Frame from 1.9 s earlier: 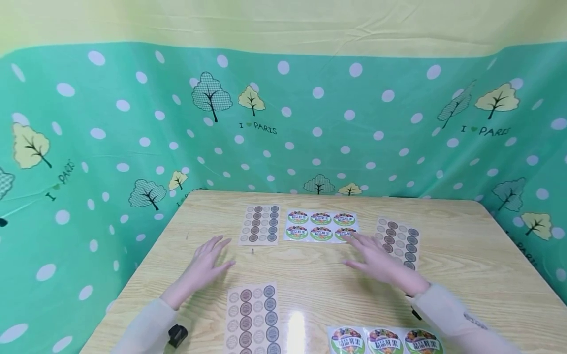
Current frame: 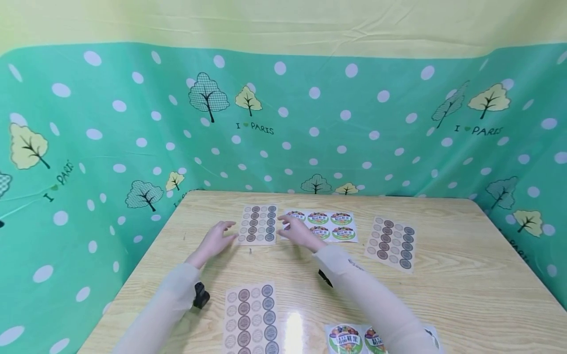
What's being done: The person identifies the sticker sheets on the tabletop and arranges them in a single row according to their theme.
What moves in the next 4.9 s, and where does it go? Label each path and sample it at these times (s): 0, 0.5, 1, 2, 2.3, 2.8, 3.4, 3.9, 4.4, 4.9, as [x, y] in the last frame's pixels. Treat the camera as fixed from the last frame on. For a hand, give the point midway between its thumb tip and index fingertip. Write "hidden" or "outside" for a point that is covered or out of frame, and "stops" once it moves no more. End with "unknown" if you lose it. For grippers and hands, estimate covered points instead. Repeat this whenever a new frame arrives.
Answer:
brown round-sticker sheet: [258, 225] [258, 225] [258, 225] [258, 225] [259, 226] [258, 227] [252, 229] [245, 233] [233, 239] [221, 247]
left hand: [231, 229] [234, 225] [234, 227] [238, 225] [237, 227] [237, 227] [233, 227] [223, 230] [210, 236] [197, 243]
right hand: [274, 226] [272, 225] [270, 225] [268, 224] [272, 225] [272, 225] [269, 226] [262, 233] [250, 241] [238, 252]

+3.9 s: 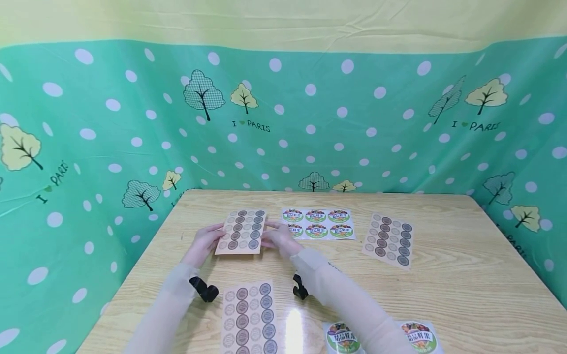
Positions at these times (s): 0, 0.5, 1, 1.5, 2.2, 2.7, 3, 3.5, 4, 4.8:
brown round-sticker sheet: [242, 232] [231, 238] [218, 246] [206, 254] [195, 262] [191, 267] stops
left hand: [220, 229] [207, 235] [194, 242] [182, 251] [170, 261] [166, 264] [164, 266] [165, 269] [162, 270] [184, 263]
right hand: [259, 232] [247, 239] [235, 251] [222, 261] [211, 272] [206, 277] [205, 278] [205, 279] [199, 285] [223, 277]

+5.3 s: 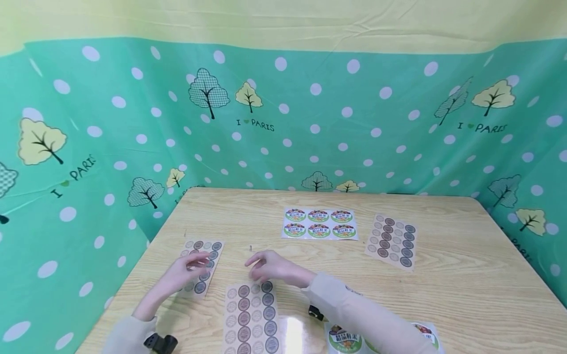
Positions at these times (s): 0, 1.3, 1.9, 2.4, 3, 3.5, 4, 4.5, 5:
left hand: [204, 265] [225, 288] [228, 294] [228, 297] [228, 298] [229, 300] [228, 297] [229, 288] [227, 280]
right hand: [243, 274] [267, 284] [269, 288] [268, 291] [267, 292] [265, 293] [266, 293] [267, 286] [266, 274]

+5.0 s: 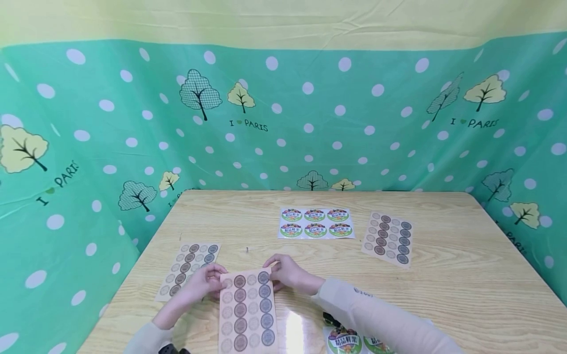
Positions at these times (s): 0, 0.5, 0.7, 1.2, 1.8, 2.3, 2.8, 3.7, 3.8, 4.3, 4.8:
brown round-sticker sheet: [247, 311] [242, 298] [237, 291] [234, 281] [235, 277] stops
left hand: [223, 283] [219, 268] [218, 258] [218, 250] [219, 246] [217, 246] [217, 247] [214, 244] [215, 243] [233, 238] [258, 240]
right hand: [262, 276] [261, 268] [261, 263] [258, 255] [257, 251] [256, 252] [255, 252] [255, 251] [256, 250] [270, 249] [300, 241]

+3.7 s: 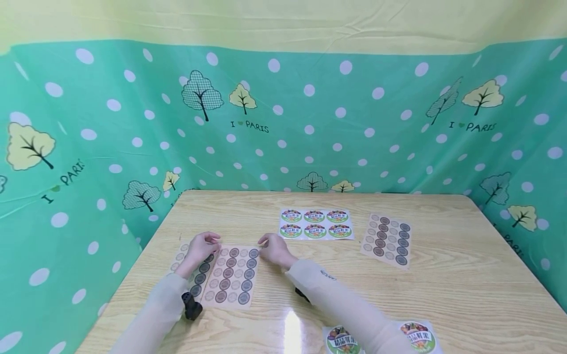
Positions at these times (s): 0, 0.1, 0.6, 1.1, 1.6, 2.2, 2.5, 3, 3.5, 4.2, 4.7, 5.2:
left hand: [214, 244] [215, 243] [233, 238] [258, 240] [280, 241] [308, 245] [324, 248] [348, 253] [361, 251] stops
right hand: [255, 251] [256, 251] [270, 249] [300, 241] [328, 239] [363, 240] [375, 238] [391, 233] [400, 227] stops

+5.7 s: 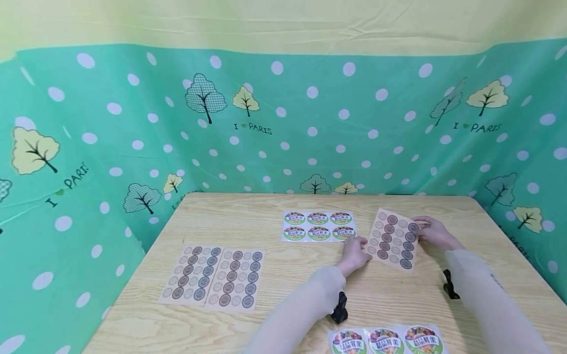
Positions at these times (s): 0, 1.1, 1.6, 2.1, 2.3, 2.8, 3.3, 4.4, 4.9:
brown round-sticker sheet: [393, 239] [385, 241] [373, 242] [360, 242] [354, 244] [343, 250] [334, 255] [310, 264] [301, 268]
right hand: [414, 229] [403, 226] [395, 225] [384, 226] [379, 227] [367, 230] [357, 233] [332, 239] [323, 243]

